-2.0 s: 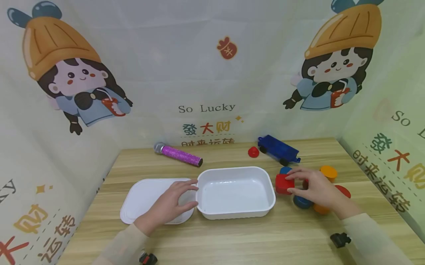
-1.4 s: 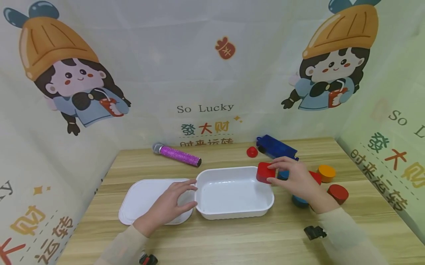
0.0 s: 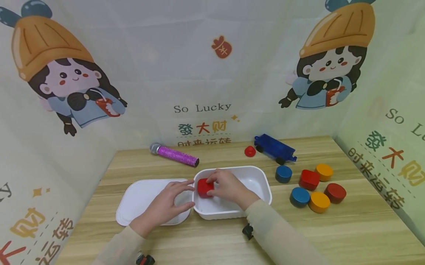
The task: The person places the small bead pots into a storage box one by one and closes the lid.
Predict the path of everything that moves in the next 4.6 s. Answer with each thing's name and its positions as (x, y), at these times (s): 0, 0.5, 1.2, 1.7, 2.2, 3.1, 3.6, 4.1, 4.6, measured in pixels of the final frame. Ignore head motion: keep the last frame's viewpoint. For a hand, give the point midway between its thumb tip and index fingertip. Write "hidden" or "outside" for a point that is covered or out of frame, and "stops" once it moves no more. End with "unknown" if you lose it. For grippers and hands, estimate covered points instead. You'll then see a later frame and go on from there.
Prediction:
blue round bead pot: (299, 197) (299, 197) (299, 197) (299, 197) (299, 196) (279, 180) (243, 188) (221, 197) (208, 203)
right hand: (202, 184) (211, 184) (248, 185) (278, 187) (288, 194) (269, 179) (235, 186) (215, 195) (204, 200)

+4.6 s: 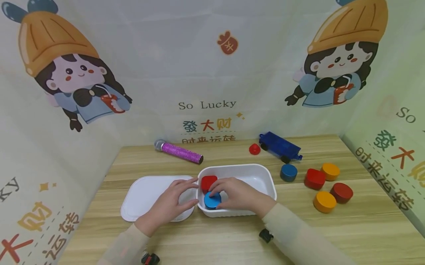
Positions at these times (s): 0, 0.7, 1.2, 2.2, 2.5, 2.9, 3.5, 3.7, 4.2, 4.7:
blue round bead pot: (288, 172) (288, 172) (288, 172) (288, 172) (288, 173) (288, 172) (284, 171) (280, 168) (262, 167) (240, 173)
right hand: (208, 197) (204, 199) (223, 189) (268, 166) (274, 168) (276, 169) (272, 169) (268, 166) (253, 167) (232, 172)

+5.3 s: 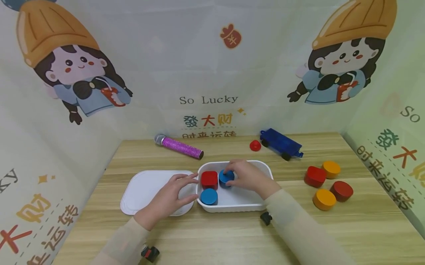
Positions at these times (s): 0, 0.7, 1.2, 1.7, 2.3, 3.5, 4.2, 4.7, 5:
orange round bead pot: (324, 199) (324, 199) (324, 199) (324, 199) (323, 198) (299, 184) (247, 187) (231, 195) (228, 195)
right hand: (220, 176) (224, 177) (250, 171) (279, 174) (304, 190) (288, 181) (240, 185) (225, 193) (222, 194)

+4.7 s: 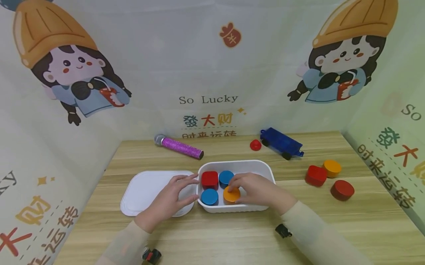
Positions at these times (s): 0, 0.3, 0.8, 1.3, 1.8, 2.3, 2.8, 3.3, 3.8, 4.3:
red square bead pot: (315, 176) (315, 176) (315, 176) (315, 176) (315, 176) (317, 176) (316, 177) (314, 177) (300, 171) (270, 168)
right hand: (225, 193) (223, 194) (226, 192) (256, 175) (289, 168) (302, 170) (301, 171) (301, 173) (287, 169) (262, 167)

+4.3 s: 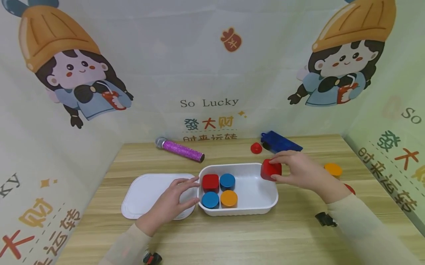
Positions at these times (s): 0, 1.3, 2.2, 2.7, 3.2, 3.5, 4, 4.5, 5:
red square bead pot: (271, 170) (244, 182) stops
red round bead pot: (350, 189) (350, 189) (350, 189) (350, 189) (345, 193) (345, 194) (321, 192) (292, 183) (262, 187)
right hand: (263, 169) (236, 180) (290, 176) (315, 183) (326, 191) (328, 191) (307, 190) (282, 182) (255, 186)

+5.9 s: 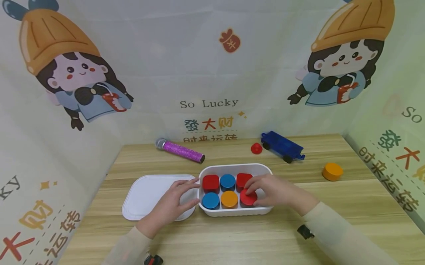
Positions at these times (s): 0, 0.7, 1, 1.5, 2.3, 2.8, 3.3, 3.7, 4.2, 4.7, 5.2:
orange round bead pot: (332, 172) (332, 172) (332, 172) (332, 172) (332, 172) (318, 176) (289, 174) (269, 179) (264, 186) (263, 189) (262, 189)
right hand: (242, 195) (252, 189) (278, 177) (315, 168) (318, 169) (306, 174) (279, 175) (262, 178) (255, 183) stops

